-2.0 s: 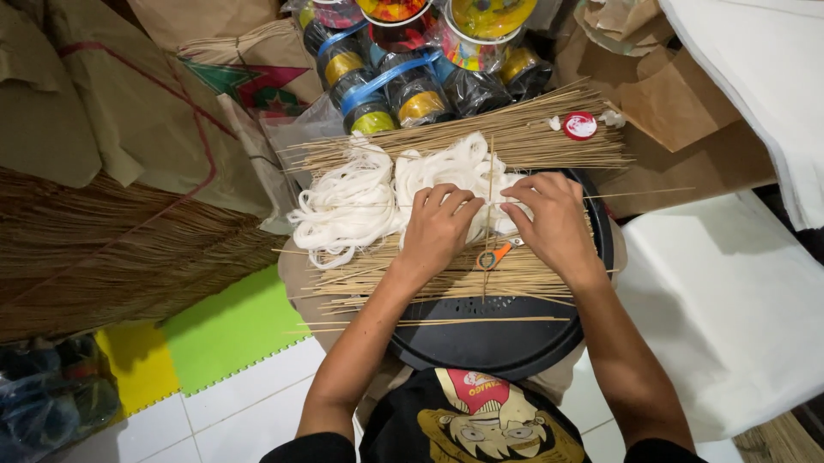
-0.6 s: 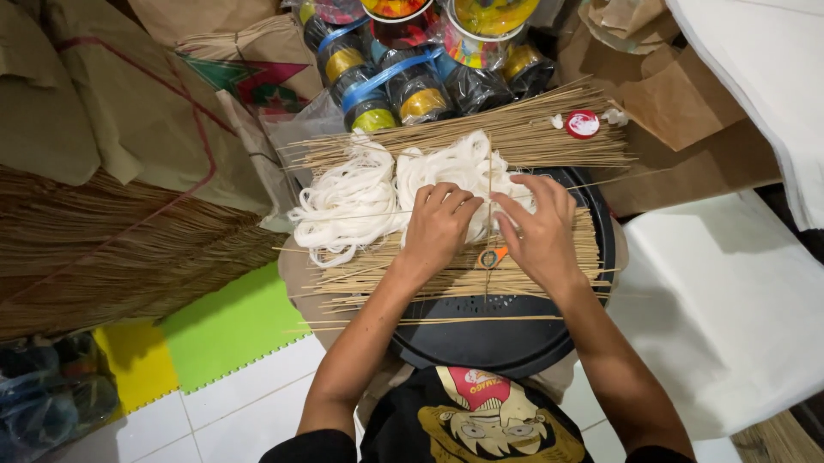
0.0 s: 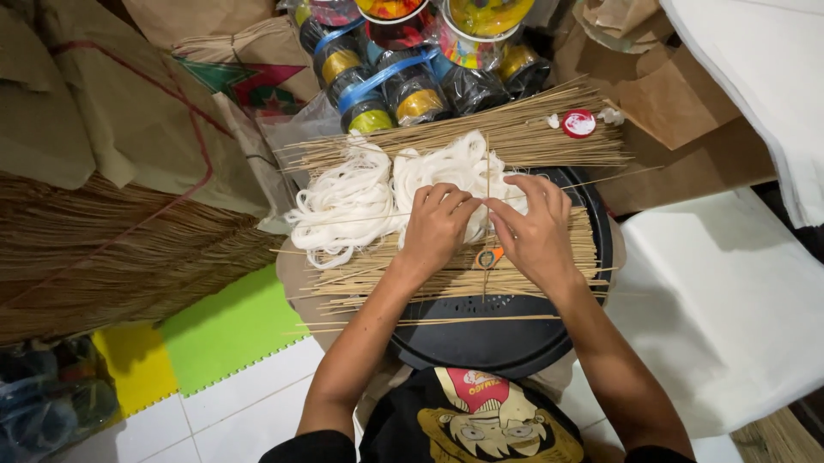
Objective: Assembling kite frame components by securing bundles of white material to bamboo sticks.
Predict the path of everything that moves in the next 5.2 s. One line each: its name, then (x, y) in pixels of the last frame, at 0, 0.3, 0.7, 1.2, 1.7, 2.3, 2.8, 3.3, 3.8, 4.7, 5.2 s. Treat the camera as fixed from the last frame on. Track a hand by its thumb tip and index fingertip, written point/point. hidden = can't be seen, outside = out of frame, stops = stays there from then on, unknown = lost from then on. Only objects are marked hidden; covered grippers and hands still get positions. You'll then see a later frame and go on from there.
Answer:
left hand: (471, 206)/(479, 205) (471, 204)/(478, 205) (475, 204)/(480, 204) (479, 209)/(483, 201) (472, 220)/(478, 197) (478, 222)/(484, 205) (481, 218)/(483, 205) (471, 207)/(478, 204) (475, 200)/(479, 204) stops
right hand: (492, 213)/(487, 205) (502, 215)/(495, 209) (495, 208)/(493, 199) (502, 203)/(502, 202) (504, 204)/(502, 204) (505, 205)/(502, 205) (503, 204)/(500, 205) (501, 205)/(500, 202) (497, 203)/(500, 202) (506, 202)/(504, 200) (500, 205)/(498, 201)

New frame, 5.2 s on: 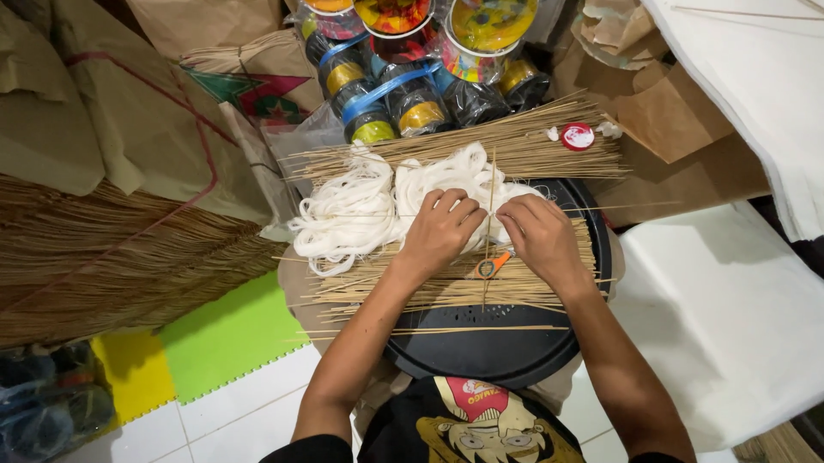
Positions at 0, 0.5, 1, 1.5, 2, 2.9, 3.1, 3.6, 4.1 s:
thin white thread strand: hidden hidden hidden hidden hidden (529, 208) (531, 205) (553, 192) (501, 169)
left hand: (478, 212)/(479, 216) (481, 213)/(481, 216) (476, 212)/(475, 213) (473, 214)/(476, 214) (471, 211)/(474, 212) (475, 216)/(475, 211) (476, 219)/(476, 211) (477, 218)/(473, 216) (476, 173)/(472, 175)
right hand: (500, 215)/(498, 212) (500, 214)/(499, 211) (499, 213)/(499, 210) (500, 215)/(497, 211) (492, 226)/(493, 211) (532, 201)/(537, 199) (538, 197)/(542, 205) (562, 185)/(568, 206) (524, 165)/(539, 181)

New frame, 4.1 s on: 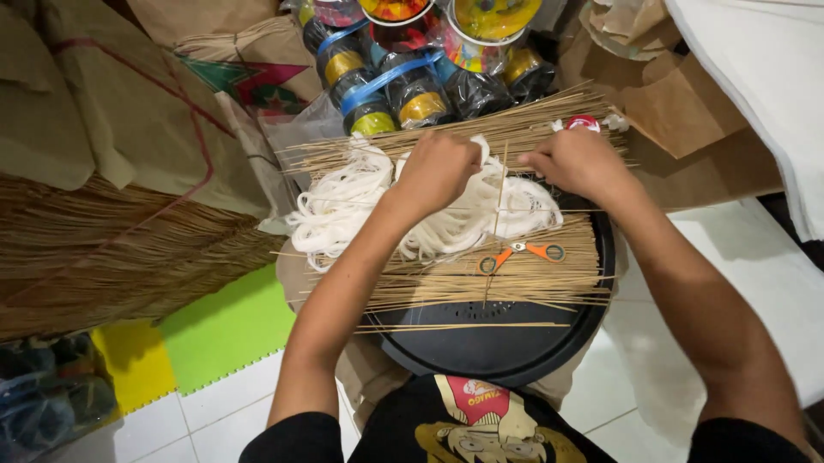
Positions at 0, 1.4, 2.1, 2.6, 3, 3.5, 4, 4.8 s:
thin white thread strand: (502, 165) (540, 72) (465, 64) (371, 53) (402, 58) (515, 83) (465, 31) (529, 95)
left hand: (476, 169)/(472, 171) (541, 61)/(539, 68) outside outside outside (535, 25)/(533, 34) outside (431, 43)/outside
right hand: (526, 161)/(541, 177) (533, 111)/(533, 82) (540, 125)/(546, 140) (573, 124)/(573, 134) (583, 116)/(586, 120) (485, 135)/(480, 111) (573, 61)/(563, 86) (537, 93)/(536, 114)

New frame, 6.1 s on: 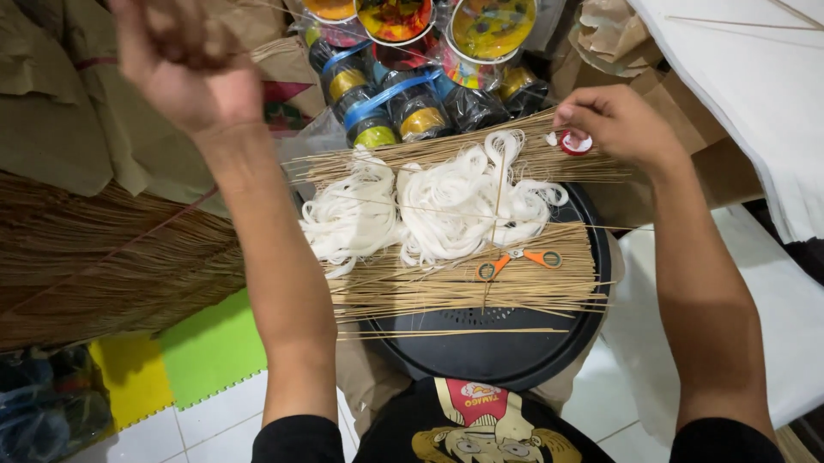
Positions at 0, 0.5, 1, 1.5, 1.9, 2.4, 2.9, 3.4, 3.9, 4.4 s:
thin white thread strand: (386, 71) (386, 39) (433, 53) (444, 98) (523, 92) (544, 134) (578, 156) (573, 182) (593, 141) (569, 123)
left hand: (120, 3)/(144, 29) (84, 32)/outside (170, 21)/(197, 33) (318, 77)/(309, 43) (438, 98)/(445, 120) (475, 115)/(471, 136) (544, 151)/(526, 171) (566, 177)/(564, 185) (529, 150)/(516, 164) (478, 118)/(461, 137)
right hand: (559, 112)/(557, 131) (661, 75)/(646, 95) (693, 57)/(676, 81) (561, 109)/(545, 121) (615, 91)/(601, 106) (631, 157)/(623, 136) (630, 141)/(616, 156) (559, 206)/(548, 128) (665, 120)/(680, 128) (680, 147)/(681, 119)

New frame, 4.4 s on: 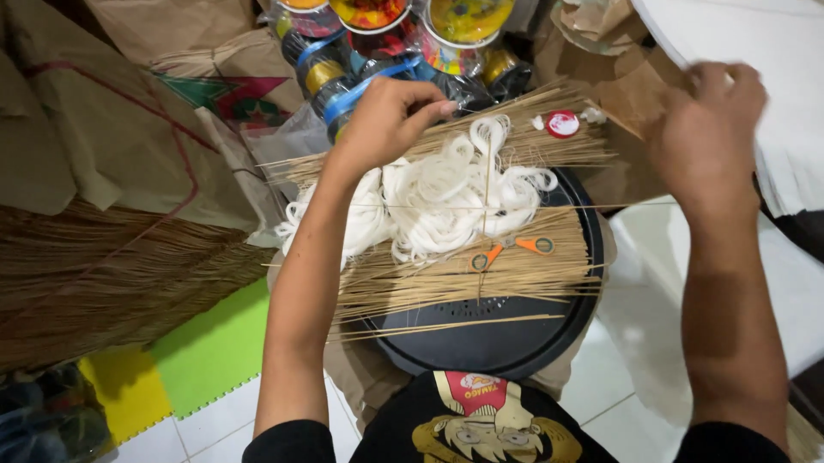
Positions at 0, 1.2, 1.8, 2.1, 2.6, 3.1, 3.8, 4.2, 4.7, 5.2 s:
thin white thread strand: (554, 105) (419, 113) (406, 113) (353, 113) (343, 128) (368, 111) (541, 107) (560, 134) (568, 143) (557, 131)
left hand: (459, 106)/(443, 126) (275, 70)/(282, 90) (345, 103)/(343, 108) (355, 100)/(357, 110) (301, 117)/(299, 126) (239, 135)/(222, 128) (477, 103)/(483, 118) (498, 115)/(501, 137) (532, 141)/(532, 155) (531, 102)/(549, 104)
right hand: (667, 124)/(666, 95) (589, 152)/(579, 169) (481, 124)/(476, 80) (350, 124)/(348, 114) (382, 135)/(377, 144) (493, 94)/(486, 106) (614, 104)/(598, 106) (624, 146)/(613, 145) (602, 151)/(598, 140) (582, 173)/(574, 172)

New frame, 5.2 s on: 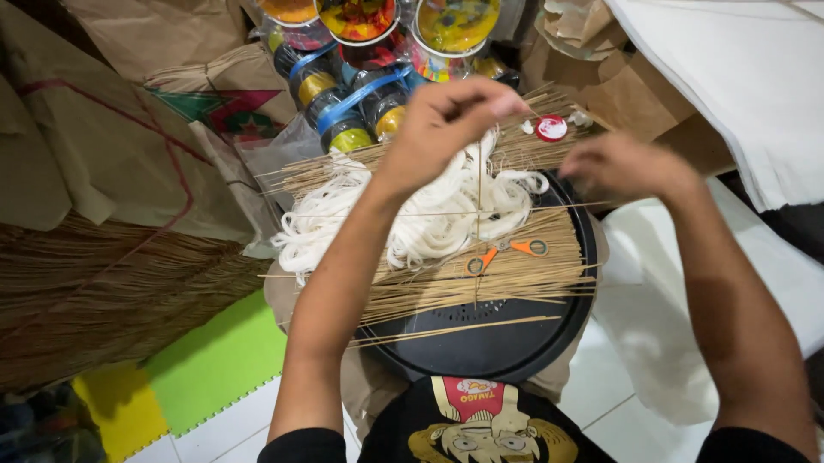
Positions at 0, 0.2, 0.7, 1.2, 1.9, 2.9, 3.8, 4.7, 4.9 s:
thin white thread strand: (543, 132) (556, 156) (570, 180) (566, 150) (559, 137) (532, 169) (527, 151) (552, 162) (559, 171)
left hand: (515, 104)/(533, 106) (522, 128)/(535, 131) (535, 162)/(545, 166) (530, 148)/(540, 152) (501, 141)/(492, 158) (524, 161)/(524, 170) (508, 134)/(517, 142) (539, 158)/(545, 160) (557, 163)/(555, 168)
right hand: (570, 174)/(563, 173) (597, 187)/(599, 190) (603, 202)/(606, 206) (596, 175)/(600, 168) (621, 150)/(630, 152) (523, 179)/(508, 134) (536, 180)/(520, 167) (583, 222)/(572, 99) (562, 192)/(541, 136)

